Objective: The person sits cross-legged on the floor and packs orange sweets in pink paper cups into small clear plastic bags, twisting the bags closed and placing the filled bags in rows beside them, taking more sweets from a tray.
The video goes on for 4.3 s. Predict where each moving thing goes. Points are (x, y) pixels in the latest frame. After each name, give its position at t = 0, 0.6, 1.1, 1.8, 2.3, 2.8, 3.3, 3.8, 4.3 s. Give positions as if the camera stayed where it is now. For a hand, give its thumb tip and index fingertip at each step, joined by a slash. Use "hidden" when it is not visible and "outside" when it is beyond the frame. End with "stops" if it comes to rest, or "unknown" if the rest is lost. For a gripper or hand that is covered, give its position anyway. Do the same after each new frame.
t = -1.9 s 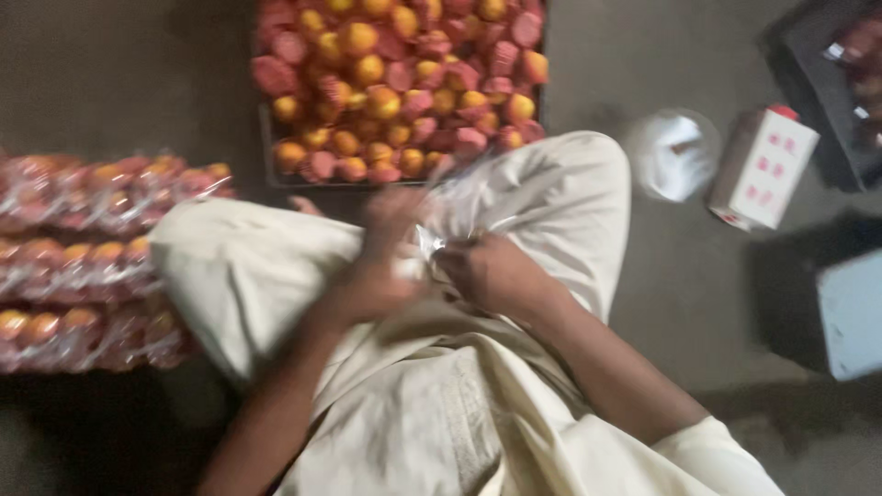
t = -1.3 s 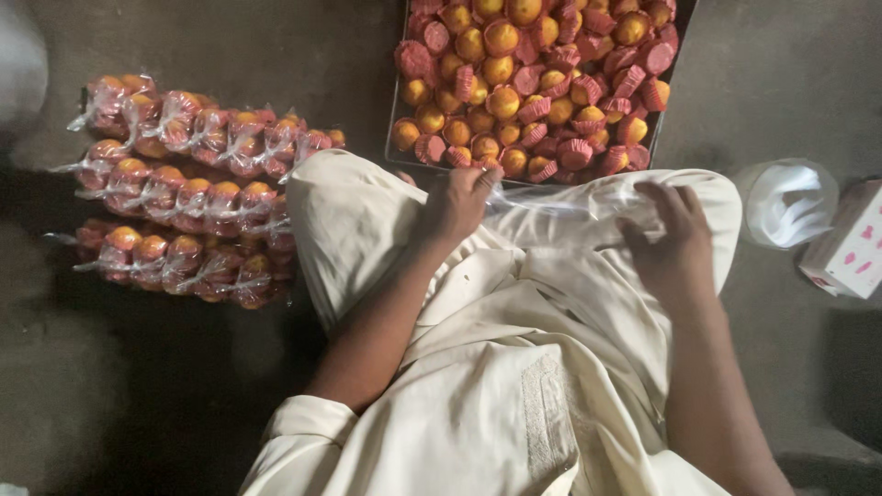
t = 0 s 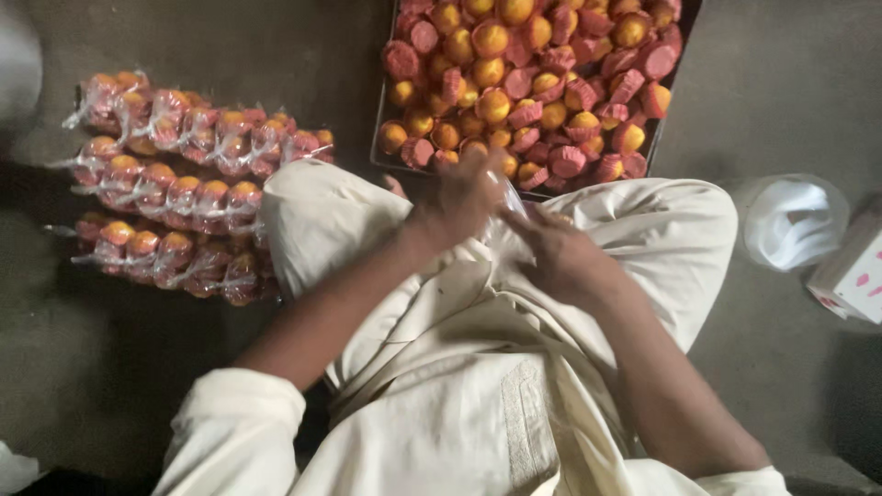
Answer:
clear plastic bag: (507, 200) (452, 0) (456, 3) (506, 104) (523, 168) (516, 149) (518, 182) (537, 254) (576, 178)
handful of orange sweets in pink cups: hidden (520, 124) (546, 95) (527, 174) (546, 210) (532, 211) (559, 219) hidden hidden
left hand: (487, 198)/(483, 199) (485, 89)/(451, 27) (459, 84)/(468, 36) (504, 193)/(516, 173) (534, 225)/(541, 210) (516, 222)/(526, 207) (495, 182)/(485, 183) (554, 214)/(573, 196) (566, 208)/(595, 201)
right hand: (515, 261)/(511, 219) (493, 156)/(496, 134) (523, 118)/(549, 92) (531, 194)/(550, 160) (547, 212)/(564, 187) (546, 223)/(557, 189) (539, 236)/(581, 196) (548, 229)/(553, 221) (529, 227)/(517, 213)

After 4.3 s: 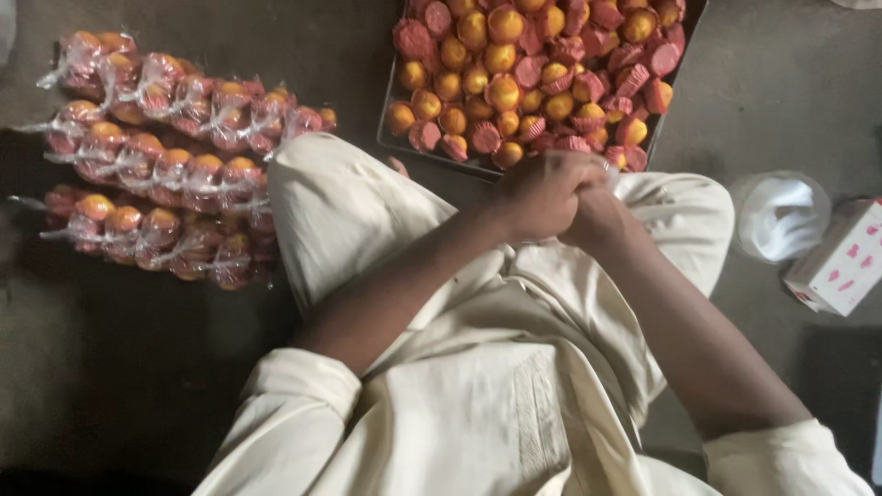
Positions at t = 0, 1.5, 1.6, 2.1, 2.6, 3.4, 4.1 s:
clear plastic bag: (586, 165) (395, 34) (394, 35) (425, 36) (444, 53) (464, 99) (475, 91)
handful of orange sweets in pink cups: hidden (384, 41) (382, 40) (412, 35) (436, 54) (455, 96) (466, 85)
handful of orange sweets in pink cups: hidden (487, 143) (502, 136) (629, 57) (609, 78) (600, 68) (591, 76)
left hand: (578, 193)/(607, 187) (357, 55)/outside (355, 56)/outside (383, 53)/outside (405, 68)/(420, 17) (428, 102)/(443, 62) (445, 97)/(461, 58)
right hand: (534, 214)/(523, 200) (481, 161)/(486, 136) (498, 129)/(500, 131) (618, 65)/(638, 41) (588, 104)/(622, 61) (595, 71)/(616, 37) (571, 100)/(614, 44)

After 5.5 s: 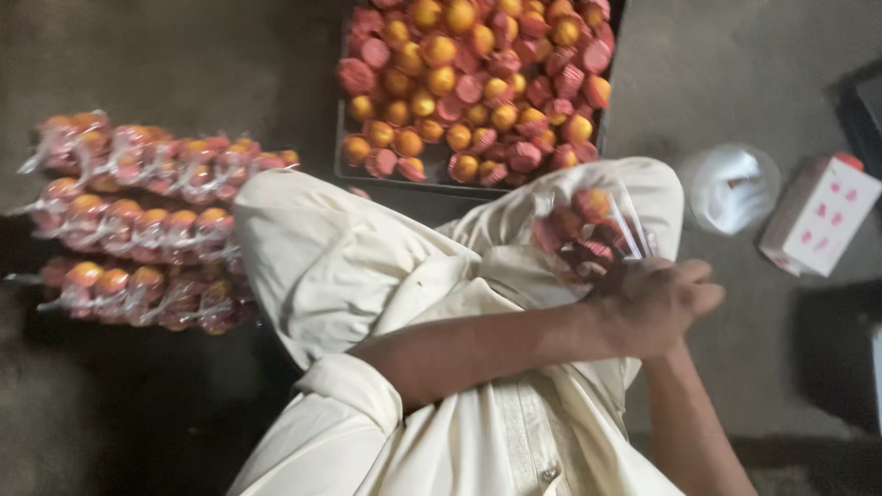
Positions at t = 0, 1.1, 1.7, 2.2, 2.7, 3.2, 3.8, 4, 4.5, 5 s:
clear plastic bag: (586, 234) (602, 262) (489, 290) (574, 232) (607, 268) (590, 250) (258, 320) (251, 324) hidden hidden
left hand: (689, 306)/(697, 300) (597, 269)/(610, 248) (475, 307)/(479, 322) (581, 285)/(577, 265) (612, 305)/(642, 247) (598, 291)/(629, 275) (217, 343)/(229, 307) (191, 331)/(205, 326) (220, 305)/(201, 301) (266, 230)/(253, 205)
right hand: (589, 273)/(582, 245) (630, 294)/(633, 269) (530, 323)/(508, 298) (563, 293)/(586, 244) (638, 283)/(639, 275) (618, 317)/(605, 286) (459, 243)/(454, 224) (479, 256)/(470, 247) (479, 250)/(480, 232) (649, 179)/(652, 171)

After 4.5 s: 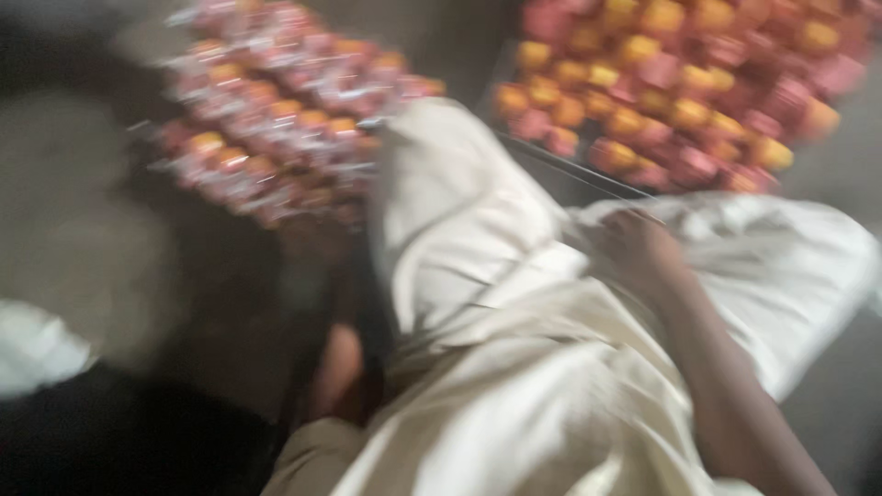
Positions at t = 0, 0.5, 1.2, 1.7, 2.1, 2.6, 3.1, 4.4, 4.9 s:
clear plastic bag: hidden hidden outside (557, 136) (549, 96) (591, 124) (634, 182) (618, 161) (561, 62)
clear plastic bag: hidden hidden hidden (649, 212) (560, 193) (577, 196) stops
left hand: (317, 214)/(301, 205) (402, 158)/(402, 129) (511, 173)/(521, 152) (533, 98)/(533, 102) (558, 102)/(548, 59) (596, 140)/(598, 123) (594, 135)/(586, 149) (589, 137)/(591, 116) (576, 136)/(584, 97)
right hand: (597, 245)/(603, 226) (854, 237)/(864, 230) outside (672, 228)/(675, 222) (559, 222)/(567, 212) (593, 182)/(598, 148) (722, 174)/(731, 173) (660, 208)/(660, 178) (653, 169)/(687, 139)

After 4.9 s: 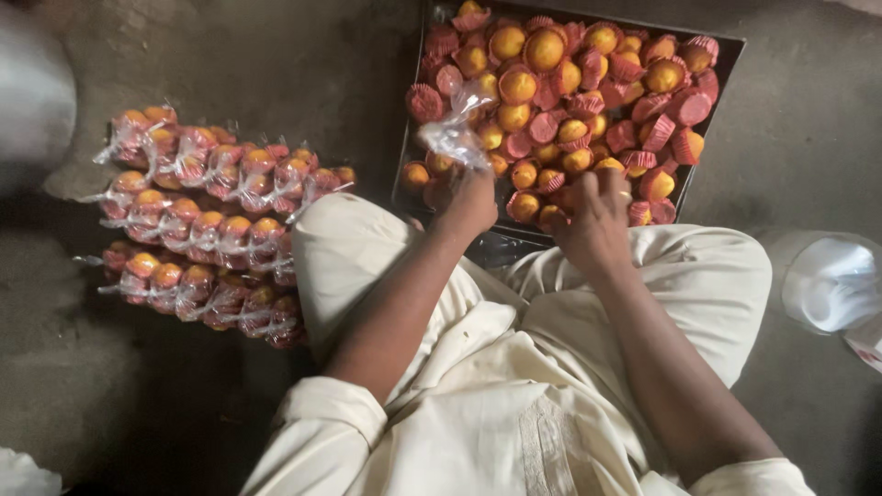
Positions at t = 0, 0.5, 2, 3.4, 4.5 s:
clear plastic bag: (458, 131) (451, 129) (532, 160) (526, 259) (532, 241)
handful of orange sweets in pink cups: (572, 197) (585, 193) (553, 226) (574, 269) (530, 244)
left hand: (488, 193)/(486, 158) (502, 179)/(493, 176) (532, 231)/(537, 203) (529, 241)/(543, 226) (519, 217)/(544, 196)
right hand: (556, 217)/(578, 187) (545, 220)/(580, 189) (552, 244)/(582, 207) (556, 292)/(598, 245) (588, 254)/(567, 225)

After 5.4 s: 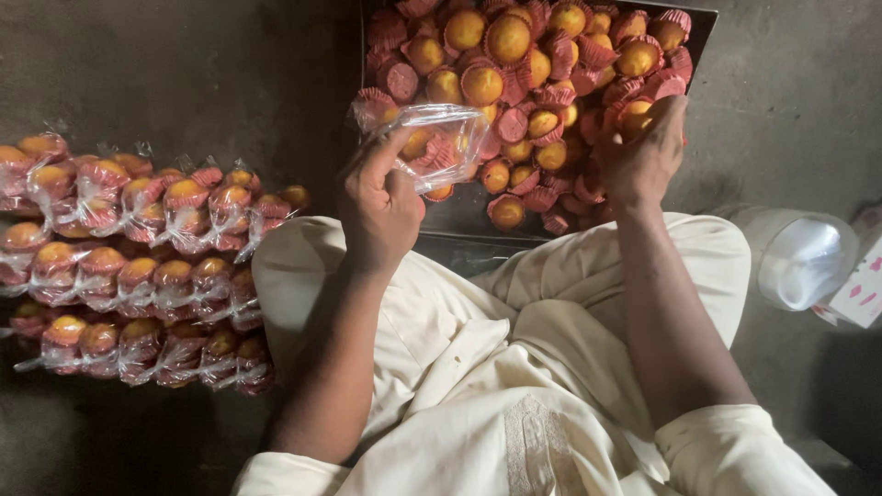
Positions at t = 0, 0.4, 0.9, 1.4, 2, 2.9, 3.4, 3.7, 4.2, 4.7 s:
clear plastic bag: (434, 145) (427, 149) (450, 155) (525, 247) (606, 256) (664, 318) (659, 334) (662, 338) (651, 343) (677, 295)
handful of orange sweets in pink cups: (427, 146) (420, 151) (444, 161) hidden hidden hidden hidden hidden hidden hidden
handful of orange sweets in pink cups: (628, 120) (686, 96) (701, 84) (533, 243) hidden hidden hidden hidden hidden hidden
left hand: (389, 169)/(412, 120) (392, 168)/(412, 126) (415, 168)/(436, 130) (504, 246)/(534, 196) (727, 369)/(746, 361) (750, 431)/(752, 426) (767, 463)/(759, 464) (781, 470)/(772, 473) (778, 443)/(778, 449) (707, 389)/(713, 379)
right hand: (613, 135)/(651, 110) (670, 107)/(712, 88) (669, 86)/(740, 69) (539, 275)/(536, 224) (628, 274)/(638, 259) (665, 435)/(663, 401) (661, 391)/(677, 354) (665, 348)/(668, 312) (692, 352)/(669, 316) (704, 418)/(705, 409)

